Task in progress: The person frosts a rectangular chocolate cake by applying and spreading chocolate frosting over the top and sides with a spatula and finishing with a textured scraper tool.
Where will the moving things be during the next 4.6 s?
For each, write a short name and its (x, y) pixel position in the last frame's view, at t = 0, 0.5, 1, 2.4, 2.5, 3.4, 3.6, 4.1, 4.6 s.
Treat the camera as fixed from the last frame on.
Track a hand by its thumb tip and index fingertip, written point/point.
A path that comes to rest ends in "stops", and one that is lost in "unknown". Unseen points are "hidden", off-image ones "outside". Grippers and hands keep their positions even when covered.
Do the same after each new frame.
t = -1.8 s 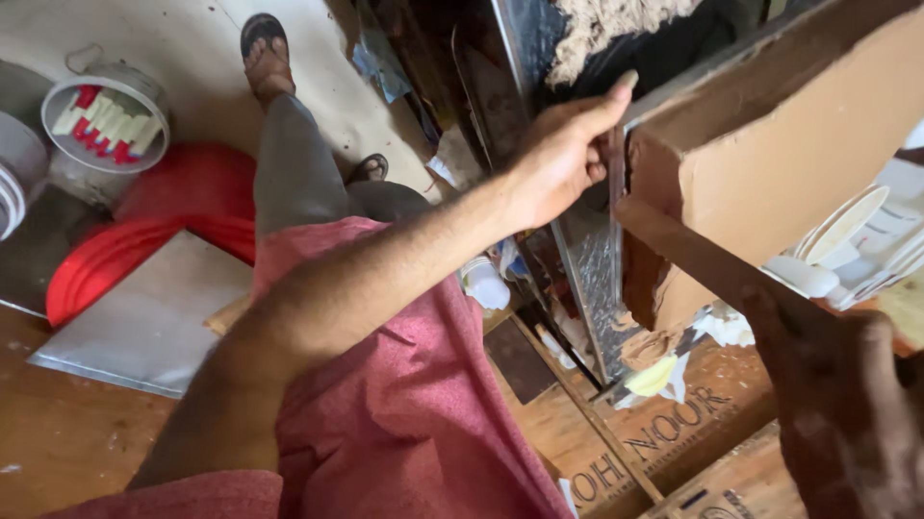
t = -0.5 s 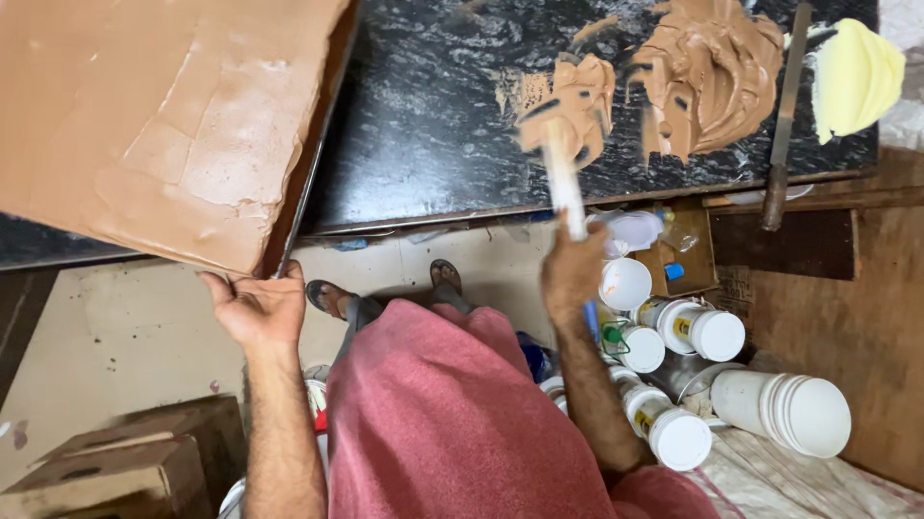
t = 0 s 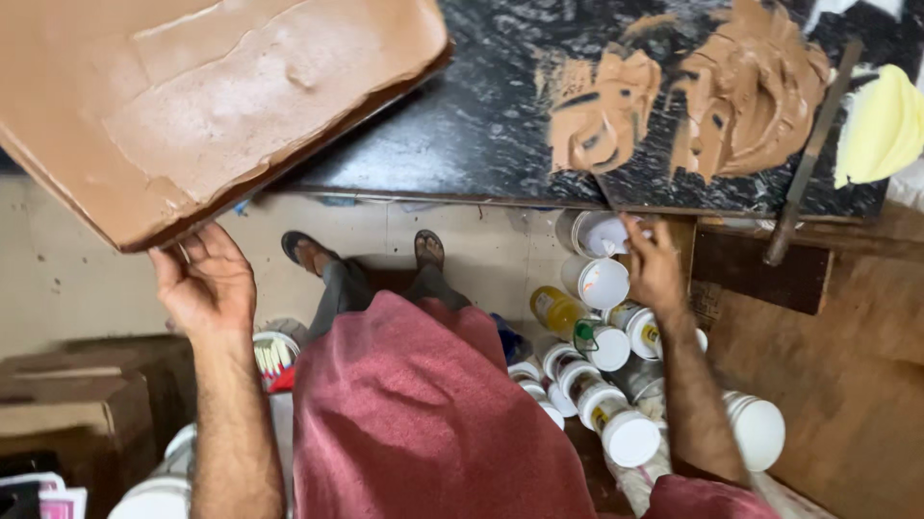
rectangular chocolate cake on metal tray: (217, 87) (297, 55) (261, 29) (262, 6) outside (251, 56) (250, 51) (242, 39) (263, 71)
blue-handled icing spatula: (618, 213) (624, 222) (148, 10) (127, 19) (225, 129) (667, 192) (622, 179) (613, 173) (630, 179)
left hand: (147, 245)/(159, 227) (194, 236)/(209, 219) (273, 189)/(294, 182) (292, 173)/(311, 169) (294, 175)/(313, 173) (205, 219)/(215, 194) (186, 213)/(200, 208) (184, 220)/(194, 211) (170, 216)/(188, 206)
right hand: (634, 247)/(621, 214) (645, 256)/(632, 221) outside (138, 31)/(108, 11) (232, 133)/(207, 108) (655, 227)/(670, 203) (621, 221)/(625, 194) (615, 203)/(620, 180) (635, 218)/(633, 190)

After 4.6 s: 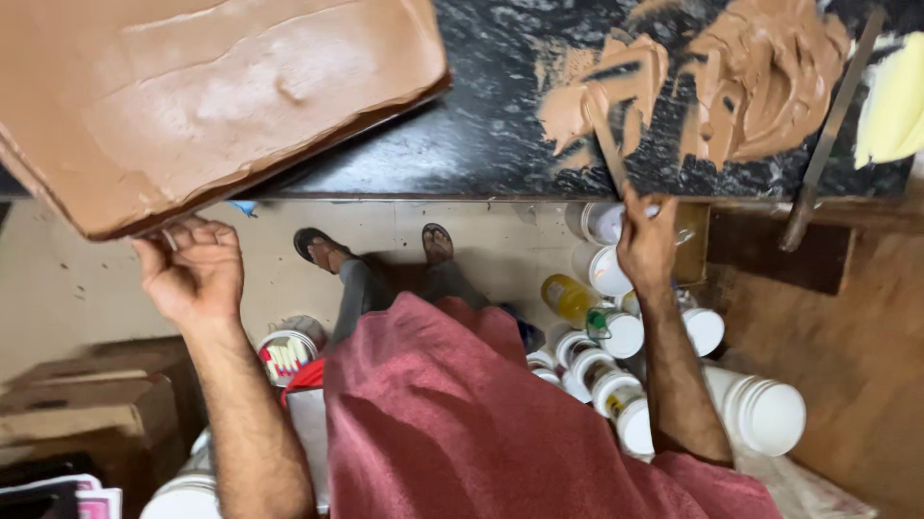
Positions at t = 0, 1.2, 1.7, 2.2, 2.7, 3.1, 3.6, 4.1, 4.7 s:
rectangular chocolate cake on metal tray: (217, 79) (236, 59) (255, 58) (273, 87) (288, 87) (229, 110) (118, 14) (169, 11) (159, 37)
blue-handled icing spatula: (619, 173) (212, 69) (233, 190) (269, 177) (450, 237) (690, 206) (623, 224) (593, 196) (463, 197)
left hand: (126, 237)/(144, 225) (287, 187)/(297, 189) (298, 179)/(310, 182) (277, 166)/(305, 173) (154, 162)/(179, 155) (112, 206)/(160, 165) (179, 216)/(209, 184) (157, 219)/(199, 201) (64, 263)/(163, 215)
right hand: (627, 214)/(623, 184) (209, 74)/(186, 67) (218, 203)/(225, 178) (275, 198)/(259, 177) (513, 279)/(450, 228) (699, 271)/(714, 225) (611, 261)/(629, 229) (586, 214)/(604, 191) (470, 218)/(475, 193)

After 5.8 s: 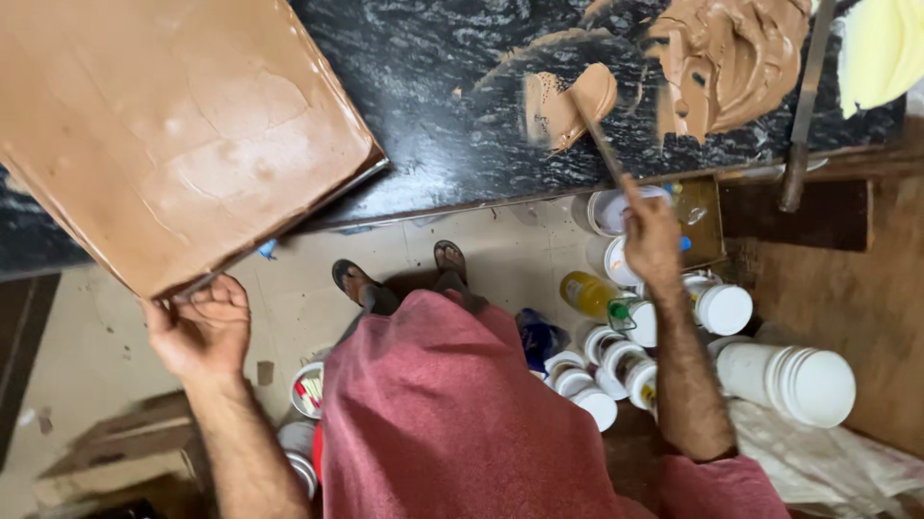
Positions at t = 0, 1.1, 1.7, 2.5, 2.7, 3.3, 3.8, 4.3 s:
rectangular chocolate cake on metal tray: (152, 115) (215, 78) (192, 111) (201, 70) (238, 83) (250, 74) (191, 115) (170, 134)
blue-handled icing spatula: (614, 166) outside (43, 128) (202, 271) (330, 242) (578, 186) (434, 109) (311, 199)
left hand: (136, 291)/(164, 267) (237, 223)/(264, 193) (234, 215)/(280, 208) (244, 214)/(274, 186) (243, 212)/(268, 187) (276, 218)/(325, 195) (81, 333)/(180, 252) (248, 304)/(232, 250)
right hand: (628, 218)/(626, 181) outside (11, 125)/(30, 122) (215, 301)/(194, 259) (405, 276)/(319, 249) (575, 212)/(576, 166) (457, 158)/(446, 118) (350, 228)/(322, 198)

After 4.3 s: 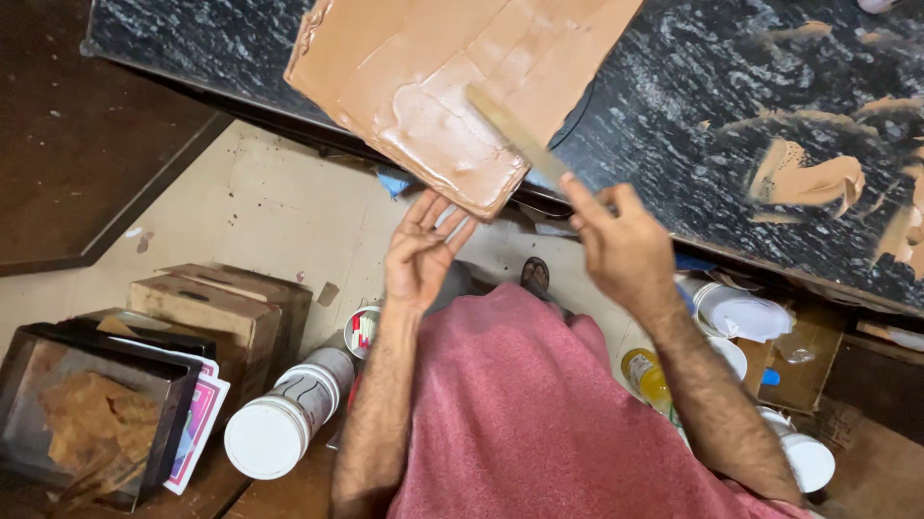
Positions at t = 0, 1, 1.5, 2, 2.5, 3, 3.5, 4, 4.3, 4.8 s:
rectangular chocolate cake on metal tray: (462, 65) (476, 88) (472, 81) (404, 86) (439, 59) (438, 50) (446, 51) (438, 105) (525, 100) (546, 44)
blue-handled icing spatula: (556, 173) (630, 168) (596, 189) (812, 287) (690, 253) (703, 243) (694, 302) (771, 281) (791, 287) (706, 62)
left hand: (434, 240)/(441, 187) (434, 253)/(443, 194) (468, 260)/(459, 206) (364, 259)/(364, 227) (407, 227)/(409, 199) (448, 235)/(451, 200) (409, 196)/(460, 187) (395, 212)/(441, 192) (433, 214)/(448, 210) (486, 197)/(499, 194)
right hand: (575, 215)/(568, 177) (638, 223)/(643, 182) (632, 257)/(623, 214) (791, 309)/(826, 293) (697, 278)/(696, 253) (645, 288)/(692, 251) (692, 336)/(708, 300) (780, 314)/(782, 289) (796, 320)/(785, 289) (801, 78)/(764, 44)

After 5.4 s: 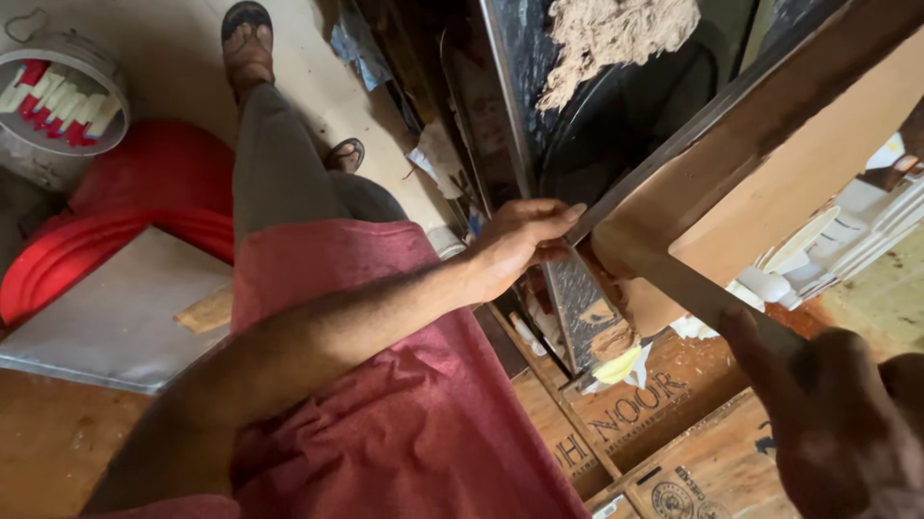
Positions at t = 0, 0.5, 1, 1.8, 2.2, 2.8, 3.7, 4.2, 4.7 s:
rectangular chocolate cake on metal tray: (758, 166) (742, 192) (729, 221) (703, 235) (658, 82) (686, 3) (648, 80) (672, 54) (627, 108)
blue-handled icing spatula: (729, 310) (708, 316) (723, 308) (675, 431) (642, 328) (592, 369) (576, 314) (546, 321) (592, 335)
left hand: (572, 215)/(582, 223) (579, 219)/(590, 223) (571, 180)/(600, 219) (510, 74)/(577, 97) (520, 177)/(555, 162) (474, 109)/(501, 99) (475, 120)/(500, 104) (476, 170)/(493, 143) (503, 197)/(507, 163)
right hand: (797, 356)/(760, 307) (777, 388)/(727, 331) (763, 372)/(725, 315) (704, 461)/(697, 417) (598, 361)/(630, 339) (583, 375)/(596, 368) (571, 320)/(562, 326) (537, 345)/(537, 328) (579, 359)/(592, 346)

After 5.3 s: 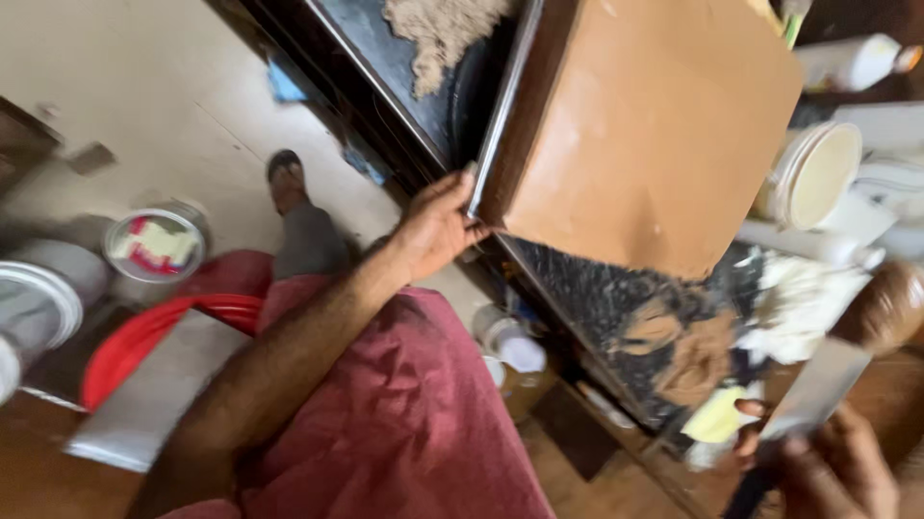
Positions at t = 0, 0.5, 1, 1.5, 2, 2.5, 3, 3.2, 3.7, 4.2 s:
rectangular chocolate cake on metal tray: (635, 130) (612, 124) (607, 110) (610, 114) (608, 101) (616, 130) (617, 138) (619, 130) (574, 39) outside
blue-handled icing spatula: (808, 396) (615, 63) (594, 178) (592, 132) (576, 183) (584, 172) (623, 257) (656, 307) (720, 397) (642, 368)
left hand: (464, 177)/(484, 175) (501, 204)/(517, 219) (510, 202)/(517, 219) (508, 200)/(516, 218) (509, 190)/(524, 208) (525, 187)/(534, 211) (516, 121)/(521, 151) (476, 74)/(486, 92) (396, 104)/(419, 111) (449, 118)/(483, 46)
right hand: (800, 446)/(807, 395) (663, 155)/(621, 119) (634, 228)/(596, 195) (638, 189)/(607, 158) (627, 201)/(608, 173) (601, 239)/(592, 193) (655, 304)/(632, 258) (681, 344)/(662, 300) (709, 418)/(724, 401) (626, 373)/(655, 369)

